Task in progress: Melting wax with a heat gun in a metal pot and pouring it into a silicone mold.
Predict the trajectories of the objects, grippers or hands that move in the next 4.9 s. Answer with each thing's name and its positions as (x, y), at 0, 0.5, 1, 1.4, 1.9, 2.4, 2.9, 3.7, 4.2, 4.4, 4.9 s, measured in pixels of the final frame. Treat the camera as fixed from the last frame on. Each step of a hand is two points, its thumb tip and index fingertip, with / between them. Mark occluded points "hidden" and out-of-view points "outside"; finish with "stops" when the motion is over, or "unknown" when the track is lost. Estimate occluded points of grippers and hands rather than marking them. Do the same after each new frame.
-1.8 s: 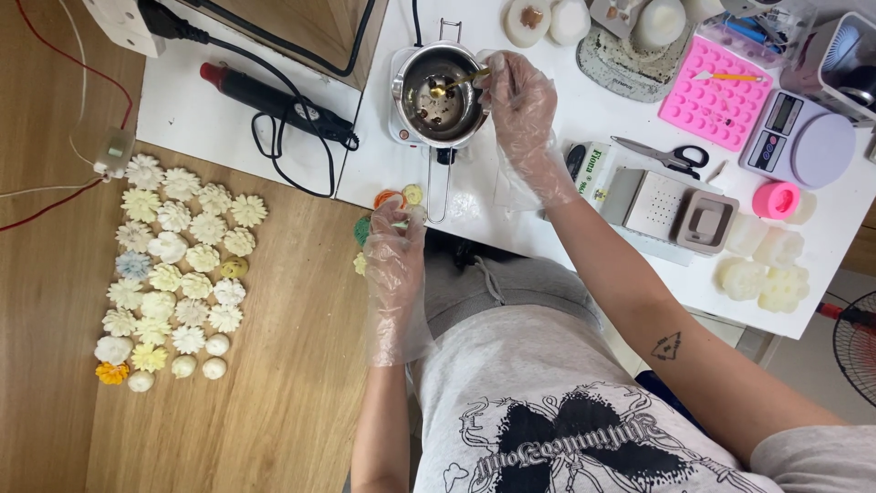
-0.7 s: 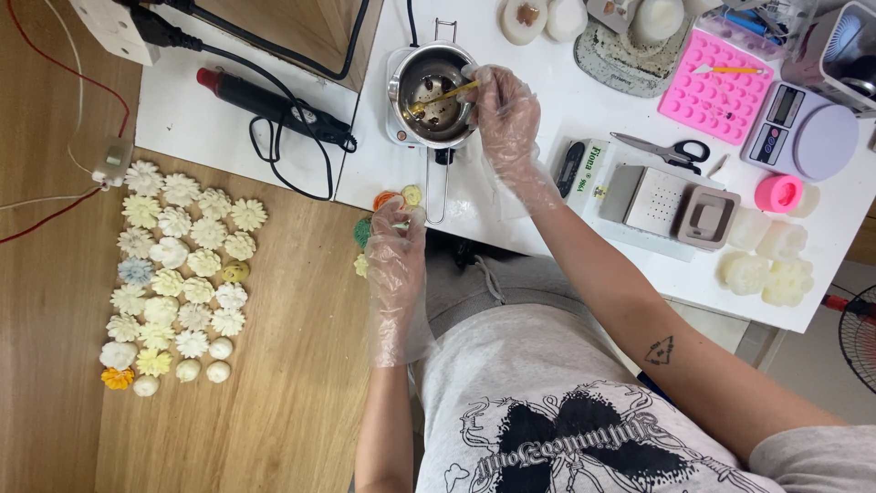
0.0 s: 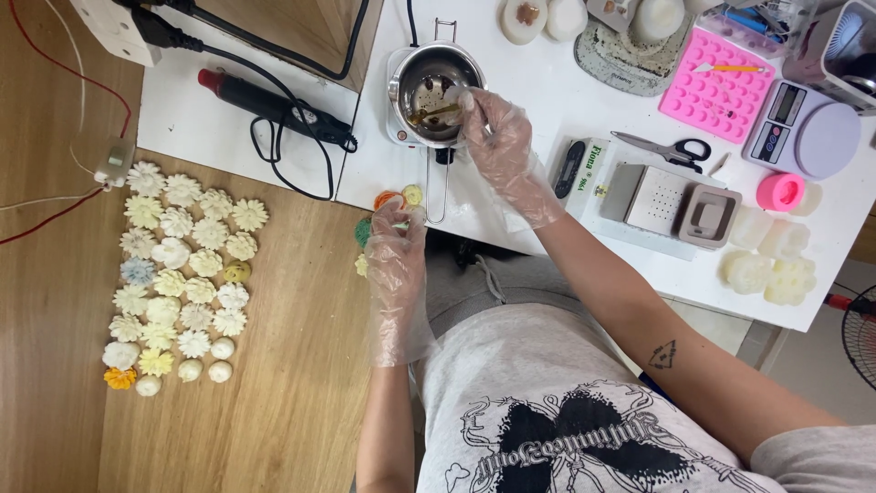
small gold spoon: (438, 112) (452, 101) (474, 108) (641, 111) (805, 143) (805, 113) (836, 106) (683, 100) (495, 74) (481, 74) (462, 75)
left hand: (418, 214)/(401, 201) (421, 217)/(400, 203) (426, 224)/(408, 208) (415, 218)/(390, 196) (537, 225)/(515, 201) (635, 251)/(610, 221) (648, 251)/(615, 225) (479, 227)/(452, 223) (443, 198)/(418, 189) (442, 197)/(420, 182) (441, 198)/(421, 181)
right hand: (463, 98)/(458, 96) (502, 65)/(487, 78) (530, 82)/(513, 92) (682, 118)/(661, 116) (835, 157)/(821, 156) (804, 112)/(781, 111) (813, 109)/(803, 102) (718, 76)/(688, 79) (503, 82)/(497, 71) (507, 74)/(497, 65) (482, 76)/(478, 67)

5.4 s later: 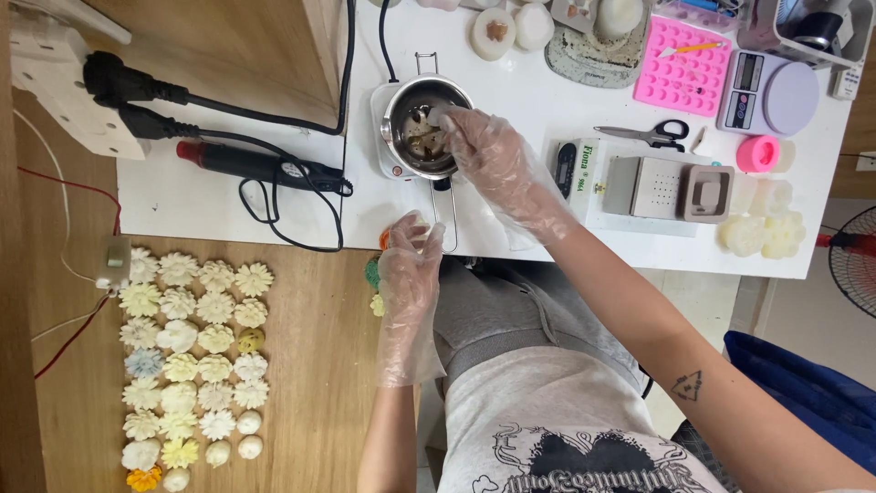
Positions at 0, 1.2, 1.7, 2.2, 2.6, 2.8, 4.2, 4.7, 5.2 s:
small gold spoon: (433, 133) (537, 141) (460, 122) stops
left hand: (440, 231)/(415, 218) (404, 242)/(386, 228) (536, 225)/(513, 195) (795, 201)/(823, 173) (738, 172)/(756, 137) (723, 171)/(732, 133) (570, 221)/(544, 197) (564, 220)/(537, 200) (326, 245)/(341, 247)
right hand: (447, 127)/(442, 112) (560, 131)/(559, 114) (690, 236)/(701, 215) (854, 236)/(867, 228) (812, 205)/(822, 200) (744, 188)/(748, 175) (669, 224)/(693, 138) (678, 236)/(698, 155) (638, 185)/(644, 163)

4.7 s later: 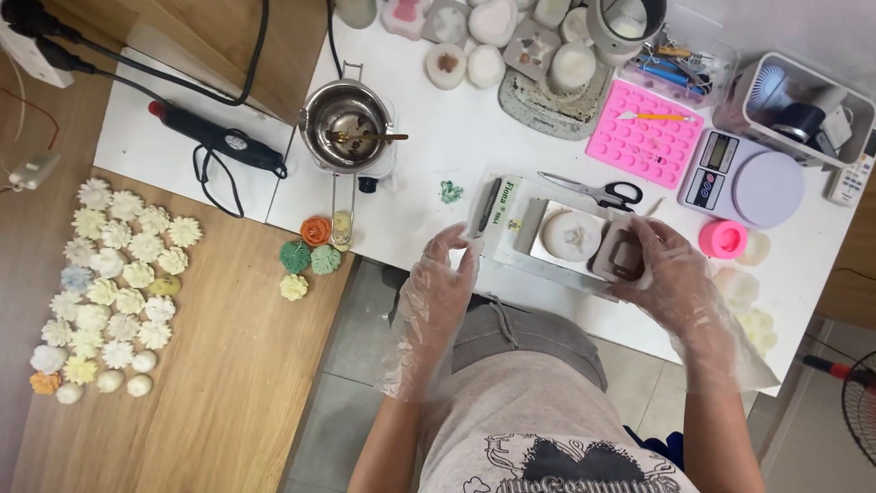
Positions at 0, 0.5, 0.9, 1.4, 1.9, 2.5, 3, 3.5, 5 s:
black heat gun with red nozzle: (219, 138) (219, 138) (219, 138) (254, 176) (210, 233) (299, 390) (522, 236) (851, 192) (837, 219)
left hand: (476, 249)/(459, 227) (264, 229)/(284, 236) (223, 193)/(216, 149) (239, 187)/(236, 168) (230, 247)/(204, 244) (257, 386)/(308, 356) (523, 266)/(501, 249) (635, 218)/(599, 111) (494, 172)/(513, 99)
right hand: (612, 294)/(635, 217) (524, 222)/(518, 199) (460, 262)/(451, 249) (446, 297)/(441, 281) (414, 312)/(399, 294) (393, 322)/(384, 309) (561, 265)/(606, 217) (823, 182)/(783, 146) (831, 249)/(743, 196)

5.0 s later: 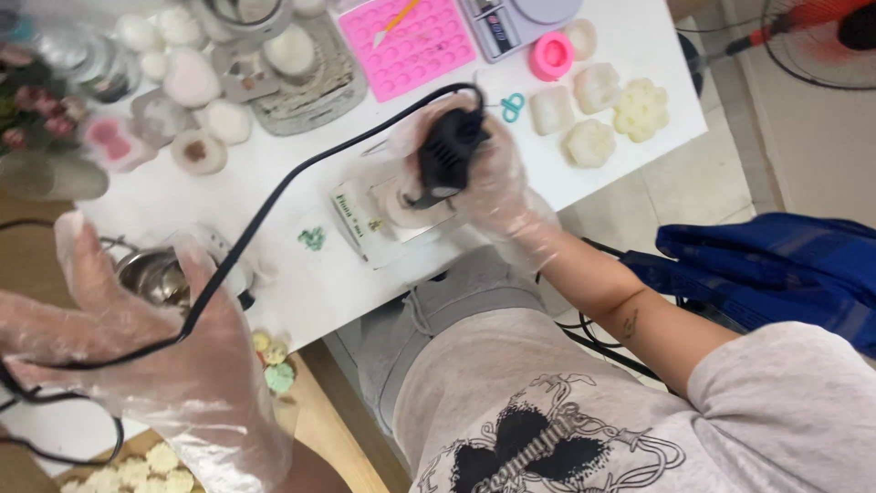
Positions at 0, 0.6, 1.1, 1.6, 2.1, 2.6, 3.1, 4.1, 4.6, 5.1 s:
black heat gun with red nozzle: (446, 153) (443, 199) (442, 177) (409, 189) (421, 227) (398, 211) (395, 223) (427, 200) (418, 199) (417, 207)
left hand: (198, 288)/(95, 248) (194, 329)/(122, 323) (184, 313)/(124, 307) (194, 317)/(142, 298) (195, 334)/(142, 326) (207, 336)/(153, 323) (130, 388)/(71, 375) (223, 302)/(159, 291) (216, 304)/(146, 283) (213, 313)/(139, 291)
right hand: (503, 156)/(426, 132) (503, 184)/(443, 175) (491, 159)/(450, 146) (442, 200)/(406, 156) (429, 255)/(407, 210) (402, 239)/(384, 199) (395, 256)/(375, 202) (459, 189)/(428, 162) (454, 179)/(424, 166) (455, 203)/(422, 179)

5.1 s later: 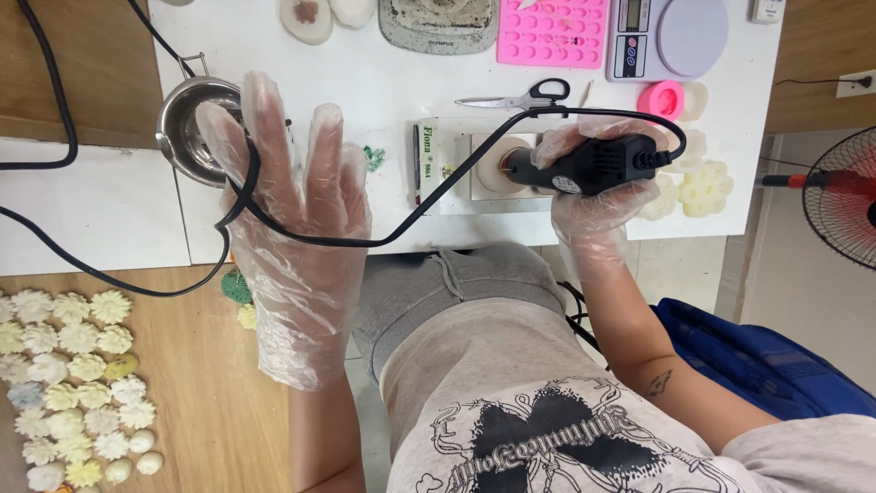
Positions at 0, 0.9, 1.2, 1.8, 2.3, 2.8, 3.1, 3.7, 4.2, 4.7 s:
black heat gun with red nozzle: (586, 164) (580, 168) (583, 164) (579, 159) (573, 147) (560, 118) (575, 118) (591, 142) (591, 134) (566, 161)
left hand: (341, 186)/(327, 125) (341, 189)/(331, 125) (336, 189)/(327, 124) (294, 187)/(274, 124) unknown
right hand: (646, 172)/(595, 141) (642, 184)/(590, 143) (648, 178)/(600, 135) (612, 169)/(595, 129) (611, 135)/(589, 105) (619, 114)/(576, 85) (642, 111)/(591, 75) (696, 157)/(625, 101) (688, 147)/(624, 98) (633, 192)/(579, 130)

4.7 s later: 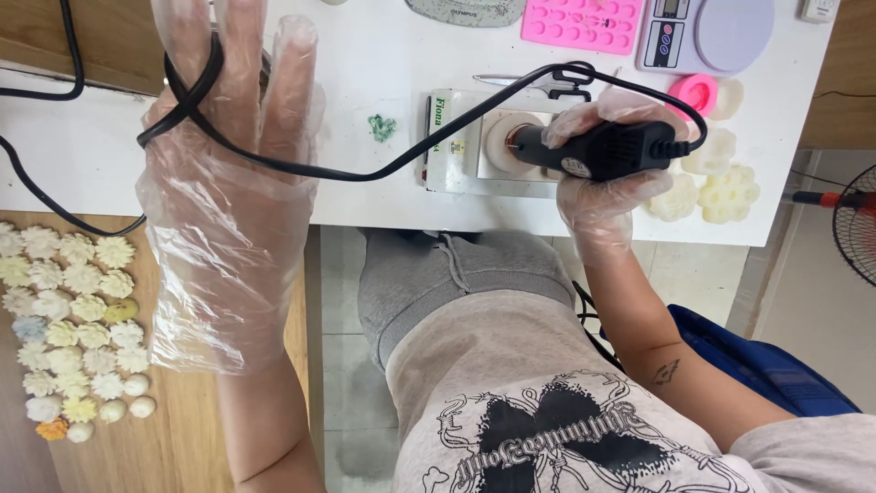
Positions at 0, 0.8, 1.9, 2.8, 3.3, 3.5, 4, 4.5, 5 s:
black heat gun with red nozzle: (597, 149) (599, 132) (597, 89) (616, 135) (612, 132) (613, 135) (672, 128) (653, 131) (378, 254)
left hand: (248, 130)/(257, 85) (269, 139)/(272, 95) (275, 141)/(277, 97) (276, 150)/(274, 106) (280, 150)/(275, 105) (281, 148)/(276, 102) (335, 117)/(333, 47) (357, 115)/(355, 30) (374, 263)/(321, 196)
right hand: (666, 185)/(613, 118) (677, 161)/(618, 95) (693, 67)/(614, 40) (700, 170)/(640, 101) (697, 168)/(621, 104) (689, 166)/(627, 100) (782, 174)/(705, 96) (748, 156)/(680, 99) (412, 380)/(382, 318)

